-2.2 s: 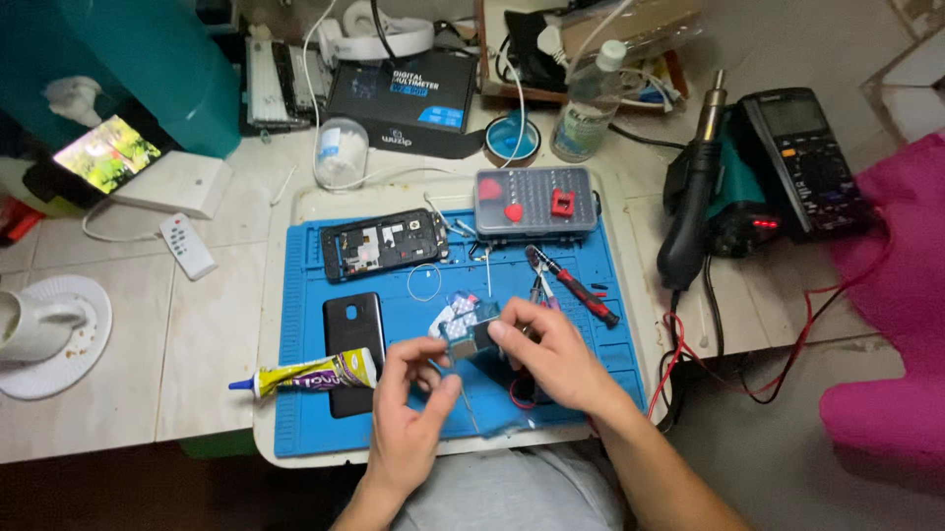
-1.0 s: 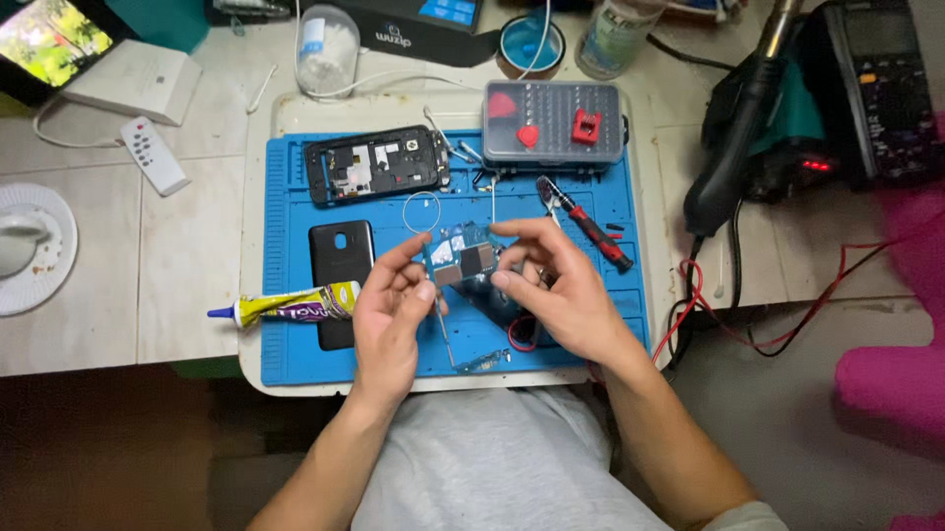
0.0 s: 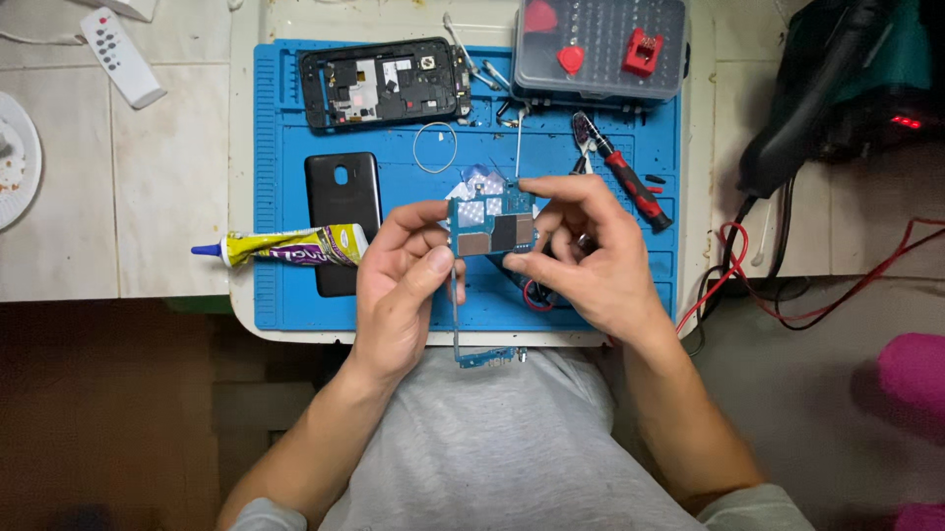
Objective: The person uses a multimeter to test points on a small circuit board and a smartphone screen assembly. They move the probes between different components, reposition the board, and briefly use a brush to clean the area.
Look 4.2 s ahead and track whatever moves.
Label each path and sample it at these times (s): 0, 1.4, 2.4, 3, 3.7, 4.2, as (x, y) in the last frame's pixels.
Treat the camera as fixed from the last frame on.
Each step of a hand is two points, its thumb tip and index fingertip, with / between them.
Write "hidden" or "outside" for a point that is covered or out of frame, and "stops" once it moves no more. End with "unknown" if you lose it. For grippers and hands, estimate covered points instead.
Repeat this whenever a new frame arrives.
blue phone circuit board: (492, 226) (516, 250) (516, 259) (477, 255) (485, 256) (489, 254)
red multimeter probe: hidden (572, 179) (572, 179) (572, 179) (554, 230) (546, 232)
left hand: (443, 255)/(449, 212) (467, 289)/(444, 261) (457, 268)/(447, 245) (437, 248)/(449, 244) (451, 248)/(447, 225) (428, 239)/(445, 231)
right hand: (505, 260)/(528, 186) (516, 284)/(559, 194) (516, 296)/(569, 227) (570, 237)/(576, 219) (552, 250)/(563, 216) (560, 260)/(576, 219)

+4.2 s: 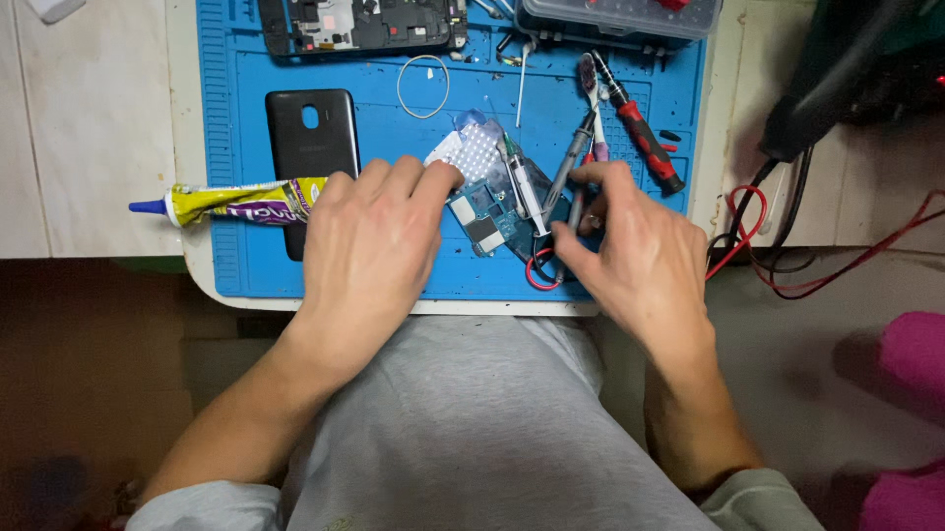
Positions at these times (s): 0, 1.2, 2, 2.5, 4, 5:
red multimeter probe: (577, 204) (729, 193) (805, 224) (540, 157) (437, 160) (454, 162)
black multimeter probe: (569, 162) (569, 162) (498, 237) (450, 285) stops
left hand: (419, 198)/(440, 190) (506, 188)/(518, 160) (508, 239)/(540, 235) (470, 298)/(476, 286) (478, 303)/(458, 299) (481, 292)/(451, 303)
right hand: (565, 226)/(586, 180) (604, 234)/(643, 225) (706, 250)/(713, 228) (540, 239)/(546, 231) (501, 261)/(497, 240) (497, 259)/(496, 235)

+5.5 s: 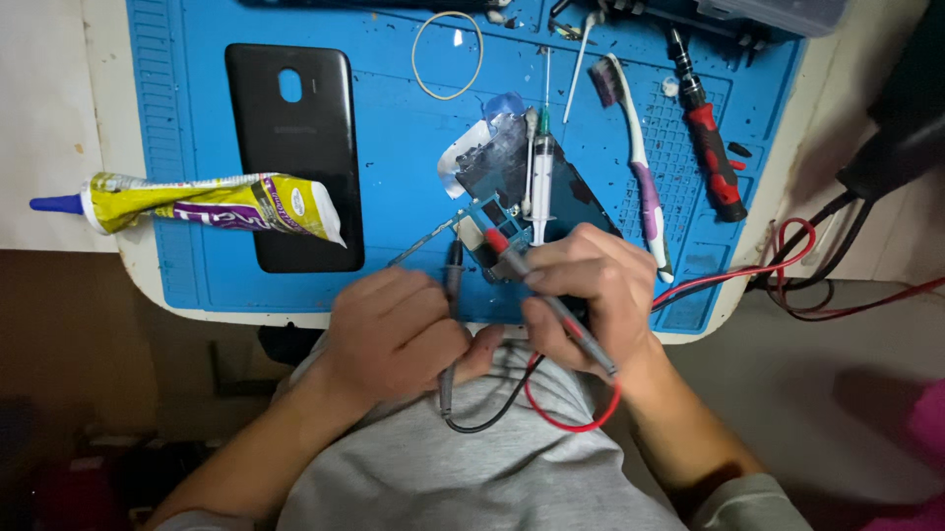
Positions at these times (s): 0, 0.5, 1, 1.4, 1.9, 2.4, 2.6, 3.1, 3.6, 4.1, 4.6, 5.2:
red multimeter probe: (548, 299) (548, 294) (545, 293) (544, 292) (542, 296) (541, 293) (538, 292) (536, 288) (553, 288) (541, 282) stops
left hand: (503, 330)/(452, 347) (504, 326)/(454, 344) (502, 328)/(457, 346) (499, 330)/(452, 345) (512, 321)/(467, 340) (490, 275)/(512, 264) (489, 274)/(506, 266) (502, 275)/(510, 252) (490, 268)/(506, 254) (487, 265)/(509, 247) (487, 266)/(509, 247) (497, 261)/(512, 239)
right hand: (521, 309)/(527, 283) (529, 293)/(525, 278) (524, 288)/(525, 278) (524, 286)/(521, 275) (513, 281)/(520, 277) (521, 289)/(535, 275) (509, 291)/(540, 276) (500, 285)/(549, 280) (530, 273)/(558, 272) (523, 268)/(553, 271) stops

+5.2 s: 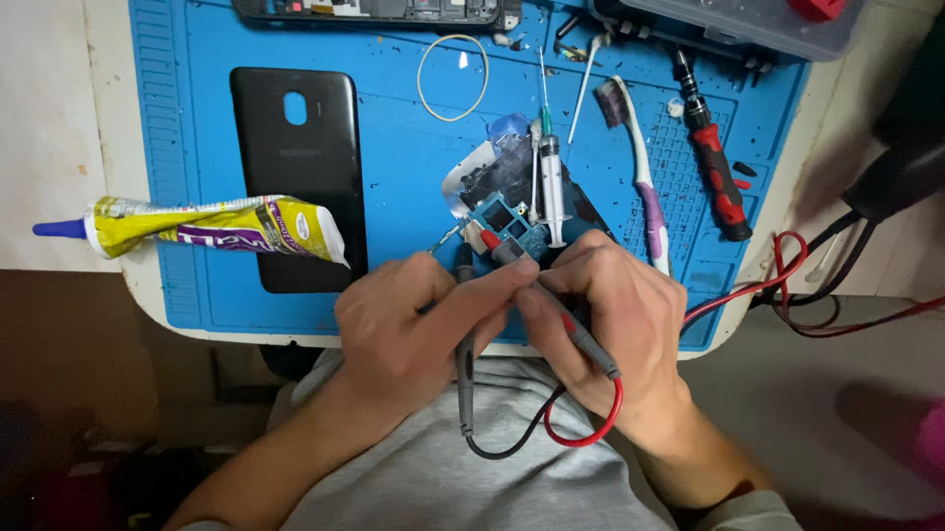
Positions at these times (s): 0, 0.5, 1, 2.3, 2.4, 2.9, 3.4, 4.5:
left hand: (503, 281)/(519, 262) (506, 285)/(513, 292) (505, 298)/(513, 307) (495, 341)/(489, 341) (497, 339)/(479, 349) (493, 330)/(498, 332) (496, 318)/(494, 313) (511, 318)/(514, 319)

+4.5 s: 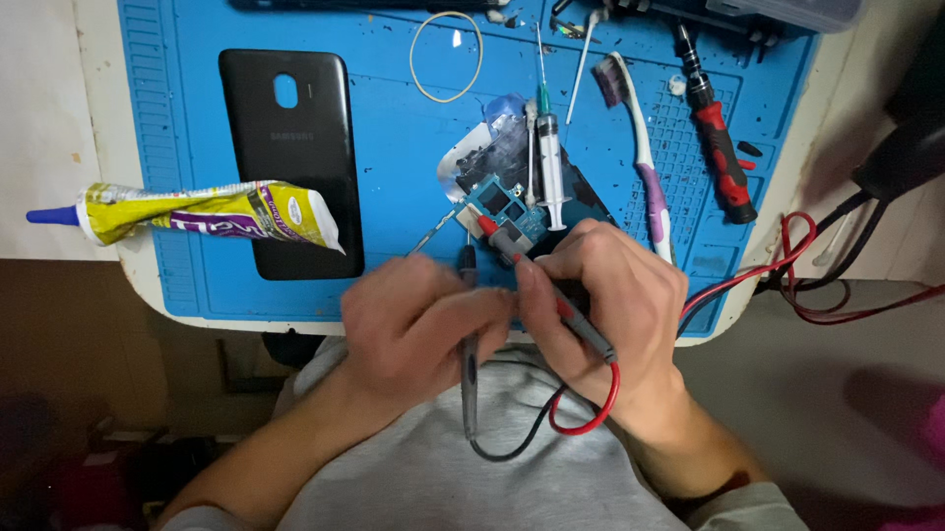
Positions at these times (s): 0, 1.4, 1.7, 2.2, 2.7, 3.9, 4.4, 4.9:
blue phone circuit board: (499, 215) (499, 215) (497, 202) (496, 186) stops
red multimeter probe: (546, 288) (545, 290) (540, 276) (538, 263) stops
black multimeter probe: (470, 341) (448, 319) (436, 332) (440, 321) (440, 322) (430, 303) (439, 316) hidden
left hand: (507, 304)/(509, 305) (469, 333)/(469, 337) (467, 353)/(466, 352) (476, 350)/(478, 346) (481, 347)/(486, 345) (473, 313)/(502, 302) (484, 269)/(514, 257) (505, 237)/(519, 233)
right hand: (528, 261)/(552, 285) (529, 266)/(551, 287) (528, 254)/(552, 273) (523, 247)/(551, 258) stops

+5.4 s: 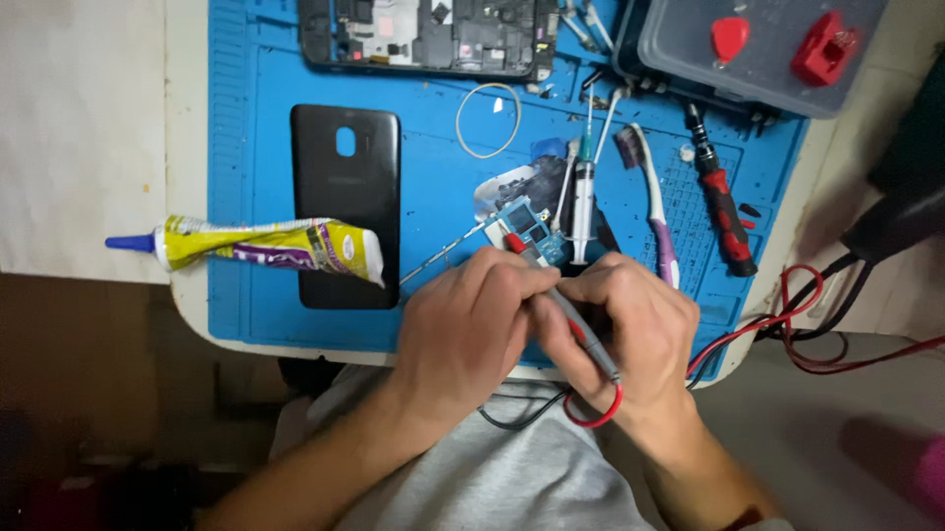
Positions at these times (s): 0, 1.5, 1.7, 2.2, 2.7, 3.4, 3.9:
left hand: (523, 291)/(545, 276) (524, 304)/(519, 298) (522, 306)/(520, 293) (531, 299)/(531, 288) (528, 290)/(542, 278) stops
right hand: (543, 299)/(571, 299) (549, 300)/(577, 317) (542, 304)/(575, 313) (539, 311)/(569, 312) (536, 309)/(568, 308) (821, 255)/(733, 218) (869, 257)/(786, 228)

